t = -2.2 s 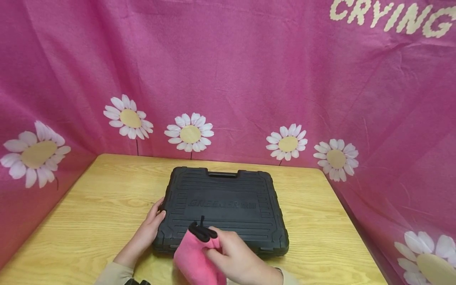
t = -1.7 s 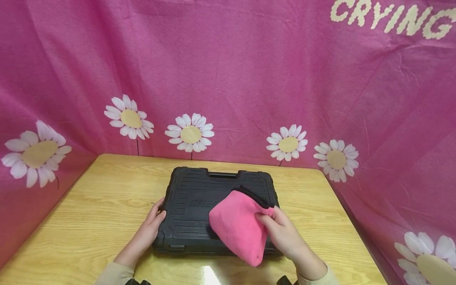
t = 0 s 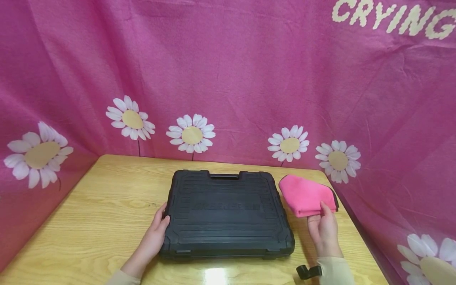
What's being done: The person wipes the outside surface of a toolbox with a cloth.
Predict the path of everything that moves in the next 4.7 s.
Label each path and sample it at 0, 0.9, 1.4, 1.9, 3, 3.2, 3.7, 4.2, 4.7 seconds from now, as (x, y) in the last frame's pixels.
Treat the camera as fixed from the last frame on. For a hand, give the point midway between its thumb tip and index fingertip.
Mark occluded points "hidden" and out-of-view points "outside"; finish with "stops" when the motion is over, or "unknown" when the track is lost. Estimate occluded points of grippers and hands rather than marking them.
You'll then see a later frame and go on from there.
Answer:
left hand: (174, 205) (177, 204) (181, 183) (185, 177) (184, 178) (183, 179) (183, 180) (184, 180) (180, 183)

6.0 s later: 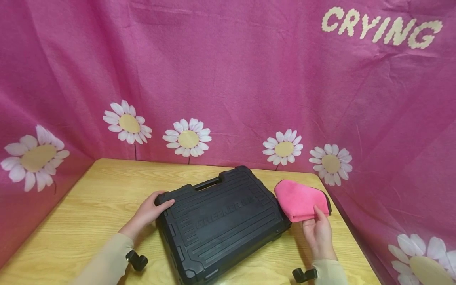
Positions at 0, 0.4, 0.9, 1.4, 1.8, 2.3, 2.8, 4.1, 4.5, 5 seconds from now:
left hand: (175, 193) (179, 192) (179, 192) (176, 194) (172, 201) (171, 208) (175, 207) (190, 198) stops

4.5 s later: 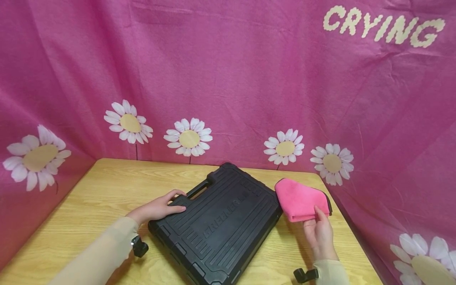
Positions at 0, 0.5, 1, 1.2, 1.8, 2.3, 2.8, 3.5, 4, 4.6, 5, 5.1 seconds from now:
black plastic toolbox: (217, 220) (218, 219) (218, 216) (217, 213) (219, 210) (223, 208) stops
pink cloth with black trim: (302, 199) (303, 200) (303, 201) (304, 201) (303, 200) (301, 200) (298, 207) (280, 236) (281, 247) (279, 256) (269, 262) (263, 263)
left hand: (191, 198) (190, 199) (188, 202) (187, 203) (189, 206) stops
right hand: (313, 199) (314, 199) (314, 199) (314, 199) (313, 199) (312, 199) (306, 200) (283, 230) (283, 249) (279, 257) (266, 262) (262, 262)

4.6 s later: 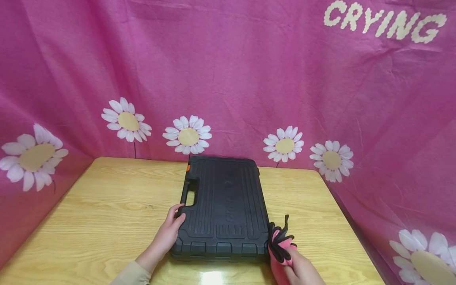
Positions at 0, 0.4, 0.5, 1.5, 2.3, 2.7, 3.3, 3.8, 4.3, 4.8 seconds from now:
pink cloth with black trim: (280, 253) (270, 259) (264, 261) (207, 261) (177, 262) (172, 262) (186, 259) (225, 228) (274, 198) (289, 200)
right hand: (279, 254) (267, 259) (262, 260) (207, 260) (185, 260) (179, 261) (193, 252) (239, 209) (289, 188) (303, 192)

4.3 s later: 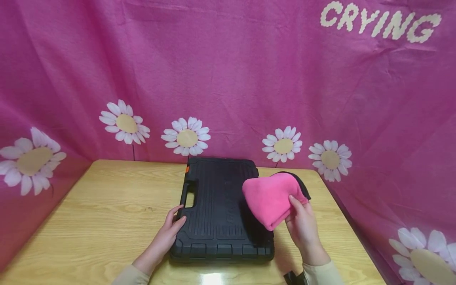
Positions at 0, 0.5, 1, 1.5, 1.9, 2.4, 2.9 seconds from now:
pink cloth with black trim: (274, 199) (288, 200) (289, 203) stops
left hand: (189, 207) (190, 208) (188, 209) (189, 217) (190, 217) (190, 216) (189, 213)
right hand: (288, 189) (302, 191) (304, 195) stops

